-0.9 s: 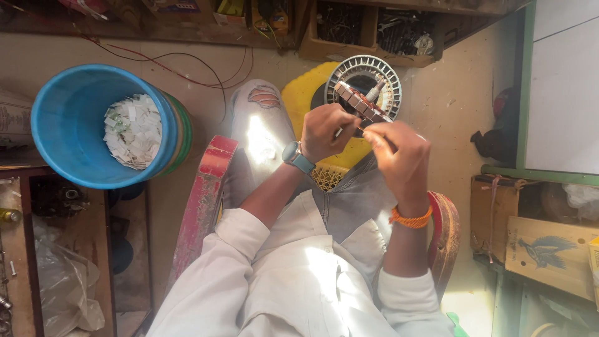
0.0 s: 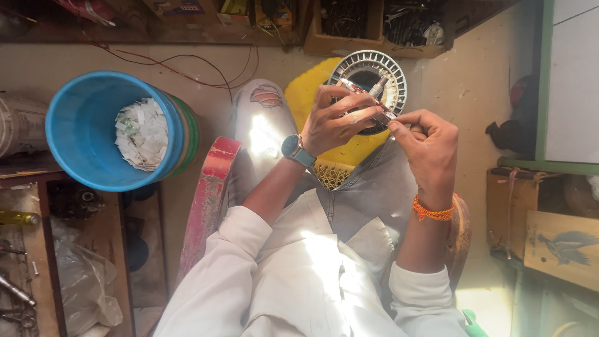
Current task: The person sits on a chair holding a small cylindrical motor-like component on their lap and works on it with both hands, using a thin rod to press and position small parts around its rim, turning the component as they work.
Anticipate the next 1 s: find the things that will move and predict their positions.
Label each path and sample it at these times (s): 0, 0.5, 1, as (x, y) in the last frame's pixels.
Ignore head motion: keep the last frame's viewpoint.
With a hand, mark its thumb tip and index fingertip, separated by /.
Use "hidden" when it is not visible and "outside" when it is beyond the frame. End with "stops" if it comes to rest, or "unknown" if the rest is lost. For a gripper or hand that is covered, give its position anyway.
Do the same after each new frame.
thin rod: (384, 120) (379, 127) (367, 131)
left hand: (375, 123)/(379, 110) (369, 118)/(373, 99) (371, 126)/(368, 125)
right hand: (393, 127)/(396, 124) (376, 132)/(380, 130) (373, 141)/(372, 132)

